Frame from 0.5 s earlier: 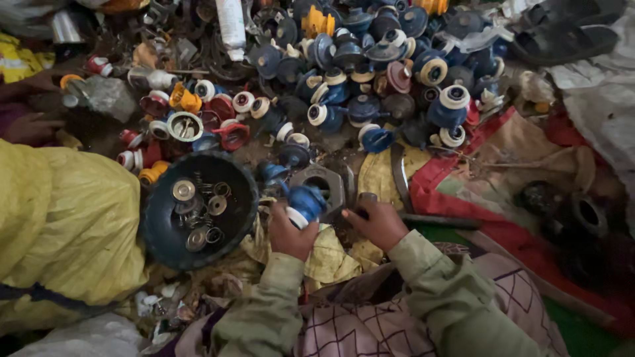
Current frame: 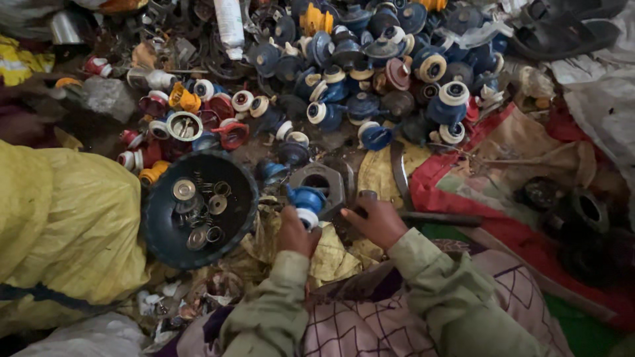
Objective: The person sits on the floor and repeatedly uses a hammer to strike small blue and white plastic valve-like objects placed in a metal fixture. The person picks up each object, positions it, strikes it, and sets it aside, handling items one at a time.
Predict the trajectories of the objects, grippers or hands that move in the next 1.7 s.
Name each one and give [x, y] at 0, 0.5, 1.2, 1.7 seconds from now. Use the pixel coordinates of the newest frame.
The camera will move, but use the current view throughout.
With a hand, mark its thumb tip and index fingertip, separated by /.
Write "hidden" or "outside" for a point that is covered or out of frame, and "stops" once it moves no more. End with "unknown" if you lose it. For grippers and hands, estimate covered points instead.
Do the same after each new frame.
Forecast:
blue and white plastic valve: [307, 205] [311, 209] [331, 211] [342, 224]
left hand: [320, 226]/[296, 209] [320, 230]/[300, 213] [328, 230]/[335, 214] [340, 239]/[327, 211]
right hand: [343, 214]/[358, 214] [341, 214]/[353, 213] [345, 200]/[342, 190] [355, 195]/[356, 208]

